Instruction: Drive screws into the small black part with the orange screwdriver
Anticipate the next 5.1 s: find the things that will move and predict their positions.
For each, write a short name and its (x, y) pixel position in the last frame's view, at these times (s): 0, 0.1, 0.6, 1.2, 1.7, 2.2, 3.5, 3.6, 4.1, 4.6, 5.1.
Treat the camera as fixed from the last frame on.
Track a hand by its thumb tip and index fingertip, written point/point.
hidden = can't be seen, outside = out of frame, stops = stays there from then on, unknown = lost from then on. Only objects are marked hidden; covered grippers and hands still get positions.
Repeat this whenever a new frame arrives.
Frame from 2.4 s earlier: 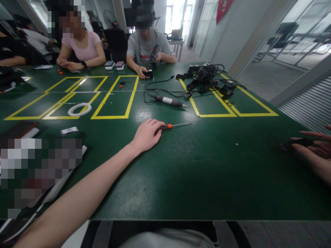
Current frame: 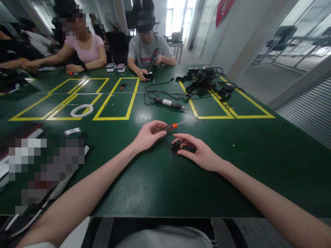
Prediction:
orange and black screwdriver: (174, 126) (175, 126) (178, 123) (204, 80) (197, 118) (189, 122) (189, 124) (189, 124) (202, 118) (206, 121) (205, 123)
left hand: (166, 133)/(167, 126) (166, 134)/(167, 127) (169, 132)/(169, 127) (172, 147)/(173, 122) (176, 156)/(177, 146) (177, 158)/(172, 148) (176, 159)/(170, 149) (176, 158)/(169, 149) (175, 157)/(172, 149) (171, 156)/(177, 145) (170, 155)/(175, 146)
right hand: (178, 151)/(170, 137) (178, 151)/(170, 137) (188, 143)/(181, 136) (200, 89)/(202, 83) (191, 126)/(192, 97) (186, 127)/(181, 106) (184, 133)/(182, 110) (183, 133)/(181, 111) (208, 112)/(200, 117) (217, 91)/(202, 123) (216, 98)/(204, 120)

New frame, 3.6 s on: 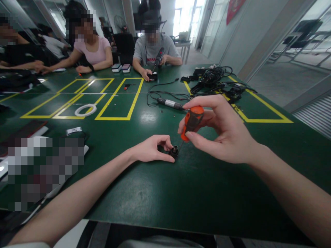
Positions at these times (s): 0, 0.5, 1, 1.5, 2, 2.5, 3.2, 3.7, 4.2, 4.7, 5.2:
orange and black screwdriver: (190, 128) (202, 123) (207, 126) (207, 129) (205, 127) (211, 121) (211, 126) (205, 122) (206, 121) (206, 123) (210, 128)
left hand: (176, 163)/(169, 152) (175, 162)/(173, 152) (171, 160)/(178, 148) (170, 160)/(176, 149) (171, 160)/(176, 150) (172, 161)/(175, 150) (172, 162)/(176, 151) (171, 160)/(175, 150) (170, 164)/(178, 147) (173, 162)/(177, 150) (174, 163)/(173, 154)
right hand: (183, 138)/(180, 114) (210, 116)/(201, 121) (221, 92)/(203, 129) (219, 100)/(206, 124) (212, 101)/(208, 127) (208, 99)/(211, 135) (217, 105)/(214, 127) (205, 102)/(202, 127) (204, 103)/(201, 132) (202, 102)/(197, 134) (208, 105)/(204, 135)

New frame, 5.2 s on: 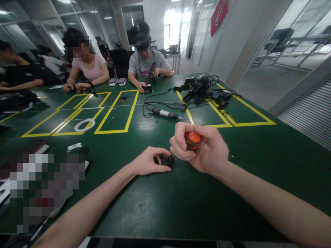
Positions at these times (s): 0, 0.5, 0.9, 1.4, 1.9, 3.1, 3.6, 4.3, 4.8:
orange and black screwdriver: (192, 143) (189, 142) (188, 147) (187, 142) (189, 139) (186, 148) (184, 146) (188, 147) (189, 147)
left hand: (171, 172)/(170, 163) (172, 172)/(172, 162) (172, 173)/(173, 158) (173, 173)/(176, 156) (174, 173)/(176, 161) (178, 174)/(169, 165) (178, 173)/(169, 163) (175, 177)/(173, 158) (174, 172)/(173, 159)
right hand: (188, 125)/(188, 148) (191, 125)/(188, 140) (190, 127)/(185, 148) (194, 126)/(187, 141) (190, 123)/(187, 136) (178, 161)/(179, 159) (177, 160)/(173, 154) (176, 160)/(179, 154) (173, 158)/(178, 154)

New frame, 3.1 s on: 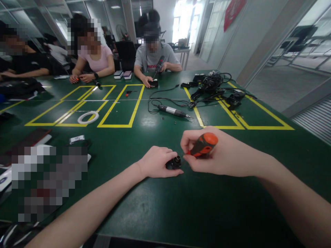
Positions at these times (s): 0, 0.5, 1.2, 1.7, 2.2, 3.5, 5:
orange and black screwdriver: (197, 149) (195, 146) (199, 148) (200, 148) (192, 143) (194, 143) (196, 141)
left hand: (182, 174)/(172, 164) (182, 173)/(173, 162) (180, 178)/(178, 157) (178, 173)/(178, 158) (178, 169)/(178, 157) (178, 170)/(178, 159) (175, 169)/(175, 156)
right hand: (187, 162)/(189, 160) (186, 161)/(182, 154) (185, 161)/(188, 155) (181, 159)/(187, 155) (182, 157)/(185, 154) (184, 157)/(187, 153) (186, 156)/(185, 152)

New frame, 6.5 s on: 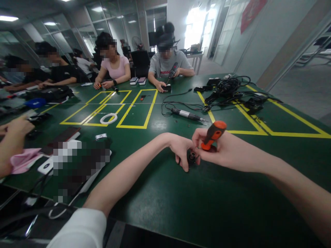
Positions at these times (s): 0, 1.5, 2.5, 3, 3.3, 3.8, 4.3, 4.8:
orange and black screwdriver: (209, 141) (212, 140) (210, 144) (213, 145) (211, 143) (216, 144) (211, 142) (211, 141)
left hand: (189, 173)/(197, 168) (188, 182)/(198, 169) (195, 174)/(192, 160) (192, 170)/(191, 158) stops

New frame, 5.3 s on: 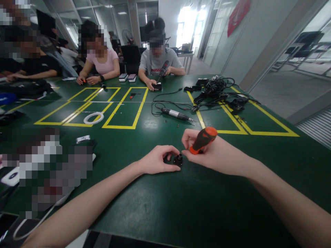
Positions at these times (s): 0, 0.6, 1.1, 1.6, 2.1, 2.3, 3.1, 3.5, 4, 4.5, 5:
orange and black screwdriver: (198, 145) (200, 144) (195, 143) (197, 143) (197, 142) (203, 147) (201, 147) (195, 144) (193, 143) (208, 164) (201, 145)
left hand: (182, 172)/(180, 158) (177, 170)/(178, 157) (176, 169)/(177, 159) (176, 169)/(182, 155) (178, 170)/(180, 158) (178, 170)/(180, 158) (177, 167)/(181, 156) (177, 165)/(180, 155) (178, 166)/(183, 156) (180, 172)/(183, 158) (180, 170)/(182, 158)
right hand: (186, 155)/(189, 151) (185, 155)/(188, 151) (188, 157)/(185, 154) (188, 157)/(184, 152) (189, 157)/(185, 154) (187, 155)/(187, 153) (188, 161)/(187, 152) (183, 161)/(178, 149) (179, 158)/(182, 149) (193, 165)/(187, 159) (187, 154)/(185, 158)

